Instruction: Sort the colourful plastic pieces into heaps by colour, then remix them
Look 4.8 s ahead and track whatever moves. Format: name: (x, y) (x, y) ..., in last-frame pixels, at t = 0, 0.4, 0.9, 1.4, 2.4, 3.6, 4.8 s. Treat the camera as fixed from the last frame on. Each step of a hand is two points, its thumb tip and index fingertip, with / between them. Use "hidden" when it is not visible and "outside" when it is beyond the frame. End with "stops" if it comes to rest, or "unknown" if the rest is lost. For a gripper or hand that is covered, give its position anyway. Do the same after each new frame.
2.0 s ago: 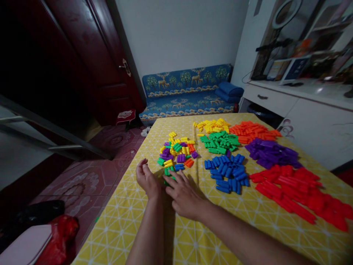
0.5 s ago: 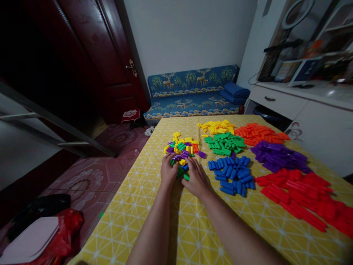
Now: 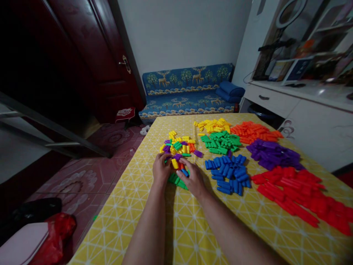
purple plastic piece: hidden (181, 150) (197, 159) (186, 164) (286, 151) hidden hidden
purple plastic piece: hidden (174, 157) (179, 167) (183, 166) (189, 165) (195, 168) hidden
left hand: (171, 159)/(173, 156) (171, 152)/(174, 157) (177, 155)/(176, 165) (183, 158)/(180, 156) (188, 165)/(190, 163) (192, 166)/(197, 165) (170, 160)/(172, 156)
right hand: (179, 171)/(181, 159) (184, 166)/(187, 153) (197, 159)/(196, 156) (184, 167)/(184, 156) (283, 149)/(281, 147) (197, 170)/(193, 165) unknown

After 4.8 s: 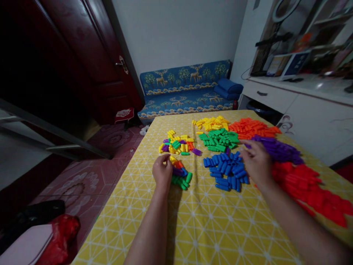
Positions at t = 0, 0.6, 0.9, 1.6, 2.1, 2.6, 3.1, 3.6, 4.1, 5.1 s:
bunch of purple plastic pieces: hidden (178, 166) (190, 166) (195, 176) (187, 161) (190, 161) (191, 162) (284, 140) (279, 147) hidden
left hand: (168, 159)/(170, 155) (164, 156)/(169, 156) (176, 165)/(179, 157) (190, 174)/(197, 171) (185, 159)/(180, 156) (192, 165)/(191, 156) (192, 172)/(195, 155) (194, 166)/(194, 158) (193, 167)/(194, 158) (177, 148)/(178, 140)

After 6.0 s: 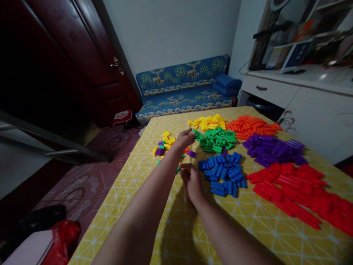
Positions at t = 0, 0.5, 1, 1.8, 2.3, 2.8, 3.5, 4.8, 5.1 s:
bunch of green plastic pieces: hidden (159, 173) (164, 162) (178, 166) (178, 168) (178, 169) (187, 165) hidden hidden
left hand: (196, 132)/(195, 130) (166, 186)/(158, 165) (170, 166)/(168, 155) (176, 165)/(180, 159) (169, 163)/(172, 156) (176, 165)/(172, 153) (180, 173)/(183, 161) (177, 170)/(179, 164) (176, 168)/(179, 165)
right hand: (182, 172)/(180, 166) (183, 171)/(180, 166) (183, 171)/(181, 166) (178, 169)/(178, 166) (181, 168)/(182, 163) (177, 170)/(181, 166) (190, 165)/(189, 162) unknown

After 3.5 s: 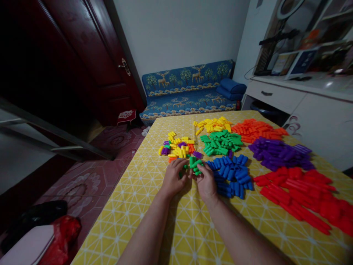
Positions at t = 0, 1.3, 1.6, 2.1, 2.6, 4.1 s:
purple plastic piece: (231, 155) (231, 155) (226, 151) (219, 145) hidden hidden
green plastic piece: hidden (183, 167) (183, 166) (186, 166) (187, 167) (191, 169)
left hand: (186, 173)/(189, 161) (183, 169)/(185, 164) (182, 168)/(184, 165) (184, 170)/(185, 166) (184, 170)/(185, 166) (181, 166)/(185, 162)

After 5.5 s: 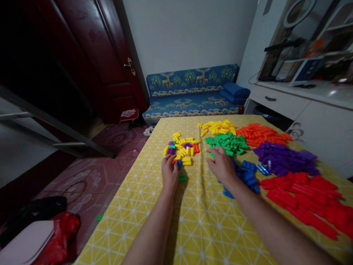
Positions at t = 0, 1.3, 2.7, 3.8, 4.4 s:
green plastic piece: (182, 177) (186, 182) (213, 172) (214, 157) hidden
blue plastic piece: (179, 163) (186, 171) (209, 165) hidden hidden
right hand: (208, 158)/(207, 152) (185, 183)/(182, 175) (206, 168)/(205, 160) (225, 146)/(221, 151) (196, 163)/(195, 162)

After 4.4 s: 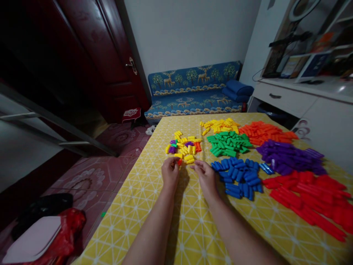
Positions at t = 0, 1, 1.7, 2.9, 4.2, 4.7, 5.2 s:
green plastic piece: (174, 145) (174, 145) (176, 144) (185, 148) (185, 150) (189, 161) (181, 158)
left hand: (175, 163)/(180, 159) (192, 156)/(193, 154) (180, 146)/(179, 142) (179, 150)/(183, 148) (189, 151)/(188, 150) (194, 162)/(192, 159) (185, 160)/(184, 157)

